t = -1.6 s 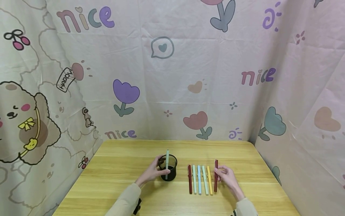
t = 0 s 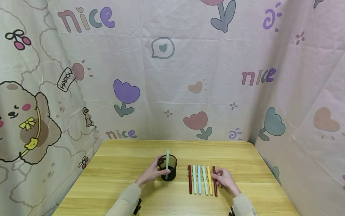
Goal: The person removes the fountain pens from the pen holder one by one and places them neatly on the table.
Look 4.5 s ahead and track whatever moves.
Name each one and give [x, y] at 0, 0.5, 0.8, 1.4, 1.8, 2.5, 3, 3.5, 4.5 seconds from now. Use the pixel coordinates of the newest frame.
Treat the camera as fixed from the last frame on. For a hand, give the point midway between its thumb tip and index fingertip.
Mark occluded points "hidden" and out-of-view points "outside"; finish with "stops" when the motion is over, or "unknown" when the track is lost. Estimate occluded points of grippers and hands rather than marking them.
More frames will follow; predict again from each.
right hand: [211, 178] [211, 178] [211, 178] [211, 177] [211, 177] [211, 176] [212, 174] [197, 163] [164, 153]

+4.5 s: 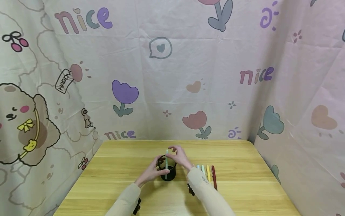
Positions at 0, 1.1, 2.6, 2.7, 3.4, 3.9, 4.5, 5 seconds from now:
pale green fountain pen: [167, 164] [167, 164] [196, 154] [198, 154] [213, 160] [219, 167] [220, 172] [221, 175]
right hand: [163, 153] [164, 159] [198, 150] [199, 150] [210, 152] [216, 160] [217, 167] [217, 171]

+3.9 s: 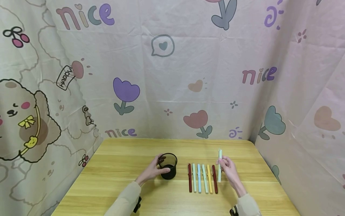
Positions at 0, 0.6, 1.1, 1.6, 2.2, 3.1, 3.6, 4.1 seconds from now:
pale green fountain pen: [220, 166] [220, 171] [221, 175] [221, 177] stops
right hand: [217, 160] [217, 166] [218, 170] [217, 174] stops

